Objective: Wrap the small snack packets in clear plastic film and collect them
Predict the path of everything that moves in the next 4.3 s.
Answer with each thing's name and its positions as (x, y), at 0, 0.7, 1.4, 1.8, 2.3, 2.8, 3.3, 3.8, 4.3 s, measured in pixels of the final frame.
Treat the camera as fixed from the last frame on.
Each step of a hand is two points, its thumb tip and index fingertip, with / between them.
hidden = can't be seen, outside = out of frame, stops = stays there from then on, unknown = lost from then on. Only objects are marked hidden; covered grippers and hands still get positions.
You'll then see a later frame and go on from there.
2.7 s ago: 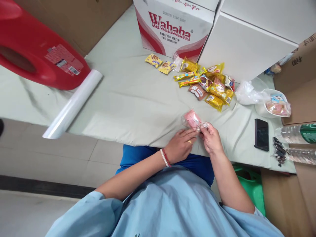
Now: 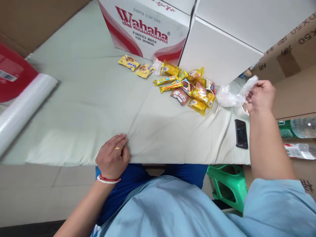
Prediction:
clear plastic film sheet: (249, 86) (179, 146) (175, 145) (170, 146) (177, 143) (168, 149) (176, 151) (177, 151) (181, 150)
left hand: (125, 145)/(129, 140) (168, 146)/(168, 147) (175, 160)/(169, 151) (157, 145)/(153, 148) (165, 154)/(162, 156) (142, 142)/(137, 145) (150, 152)/(146, 146) (143, 147)/(144, 149) (168, 137)/(164, 146)
right hand: (248, 91)/(255, 90) (187, 149)/(186, 146) (178, 149)/(182, 148) (182, 147)/(186, 148) (172, 153)/(174, 147) (192, 145)/(191, 144) (199, 143)/(198, 141) (197, 141)/(197, 141) (202, 139)/(199, 138)

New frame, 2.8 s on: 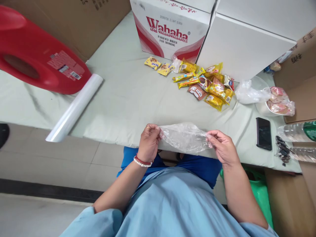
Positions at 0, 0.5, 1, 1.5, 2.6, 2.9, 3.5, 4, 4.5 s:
clear plastic film sheet: (184, 137) (191, 139) (192, 140) (196, 139) (186, 137) (189, 139) (187, 139) (196, 132) (184, 129)
left hand: (162, 127)/(157, 130) (168, 137)/(164, 133) (163, 130)/(163, 134) (184, 126)/(180, 134) (156, 118)/(155, 121) (172, 137)/(180, 133) (176, 145)/(180, 132) (179, 136)/(182, 124) (167, 129)/(168, 119)
right hand: (206, 135)/(206, 135) (213, 133)/(213, 133) (212, 132)/(211, 134) (217, 130)/(214, 130) (213, 120)/(216, 125) (209, 122)/(211, 127) (206, 125)/(204, 124) (244, 121)/(247, 119) (273, 120)/(277, 120)

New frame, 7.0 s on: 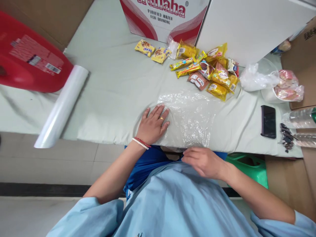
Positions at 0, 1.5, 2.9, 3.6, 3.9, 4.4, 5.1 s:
clear plastic film sheet: (184, 120) (185, 114) (180, 112) stops
long yellow snack stick with blue print: (181, 64) (181, 64) (181, 64) (181, 66) (181, 67) (184, 109) (179, 120)
long yellow snack stick with orange print: (188, 70) (188, 70) (188, 70) (178, 68) (178, 61) (183, 105) (179, 114)
left hand: (168, 122)/(169, 110) (156, 124)/(163, 104) (176, 114)/(175, 100) (177, 115)/(174, 101) (181, 120)/(174, 99) (174, 113)/(171, 95) (170, 109)/(173, 109)
right hand: (189, 162)/(180, 161) (163, 136)/(156, 128) (198, 63)/(196, 64) (183, 69)/(183, 67) (182, 77)/(183, 75) (189, 112)/(189, 109) (178, 124)/(178, 110)

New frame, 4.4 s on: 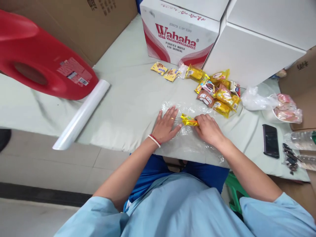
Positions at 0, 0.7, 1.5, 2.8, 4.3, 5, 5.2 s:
long yellow snack stick with blue print: (190, 122) (185, 132) (193, 135) (185, 131) (188, 130) stops
long yellow snack stick with orange print: (189, 118) (186, 127) (196, 125) (185, 125) stops
yellow snack stick with cartoon print: (201, 84) (201, 84) (201, 84) (201, 84) hidden (190, 111) (188, 115)
left hand: (181, 125)/(179, 109) (178, 121)/(179, 122) (182, 135)/(183, 118) (185, 141)/(181, 114) (183, 132)/(183, 122) (184, 135)/(184, 119) (184, 136)/(179, 113)
right hand: (194, 125)/(194, 122) (184, 136)/(184, 123) (194, 133)/(192, 123) (187, 134)/(186, 121) unknown

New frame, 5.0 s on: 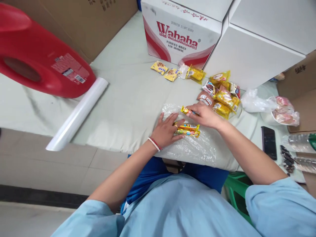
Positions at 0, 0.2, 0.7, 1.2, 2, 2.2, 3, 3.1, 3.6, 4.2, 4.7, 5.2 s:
clear plastic film sheet: (190, 135) (190, 135) (190, 135) (190, 135) (189, 127) (188, 125) (189, 122) (187, 123) (186, 121) (185, 128) (193, 130) (196, 135)
yellow snack stick with cartoon print: (191, 113) (189, 117) (182, 126) (186, 126) (186, 124) (186, 124) (186, 124) (186, 124) (193, 127) (185, 124) stops
left hand: (184, 136)/(184, 120) (184, 137)/(179, 114) (181, 133)/(181, 120) (179, 132)/(179, 120) (164, 139)/(167, 122) (165, 126)/(165, 128) (158, 119)/(157, 119) (151, 119)/(148, 114) (190, 132)/(194, 126) (187, 131)/(192, 128) (179, 130)/(180, 129) (173, 127)/(177, 122)
right hand: (186, 113)/(185, 114) (184, 118)/(182, 119) (182, 131)/(179, 123) (190, 151)/(187, 132) (191, 120)/(191, 124) (191, 123)/(190, 124) (206, 119)/(205, 116) (205, 118)/(204, 116) (189, 110)/(186, 102) (191, 125)/(191, 131) (188, 136)/(183, 139) (187, 140)/(178, 139)

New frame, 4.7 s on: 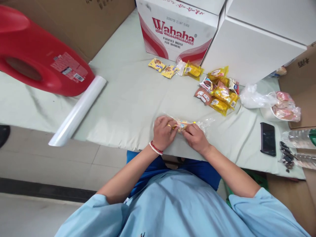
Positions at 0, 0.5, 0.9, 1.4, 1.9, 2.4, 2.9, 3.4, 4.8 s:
clear plastic film sheet: (187, 125) (188, 128) (183, 129) (189, 130) (192, 132) (192, 131) (195, 132) (195, 130) (180, 129)
long yellow snack stick with blue print: (182, 130) hidden hidden hidden hidden (188, 133) (188, 133) (188, 132) hidden
left hand: (176, 126)/(177, 125) (170, 124)/(174, 119) (152, 119)/(153, 116) (168, 126)/(169, 127) (180, 135)/(182, 126) (178, 136)/(184, 125) (178, 136)/(185, 125) (177, 137)/(185, 125) (179, 139)/(185, 128)
right hand: (184, 132)/(180, 136) (184, 136)/(175, 135) (175, 139)/(172, 129) (176, 139)/(171, 130) (184, 147)/(178, 143) (207, 134)/(205, 133) (214, 142)/(218, 138) (215, 135)/(213, 133) (183, 127)/(178, 127)

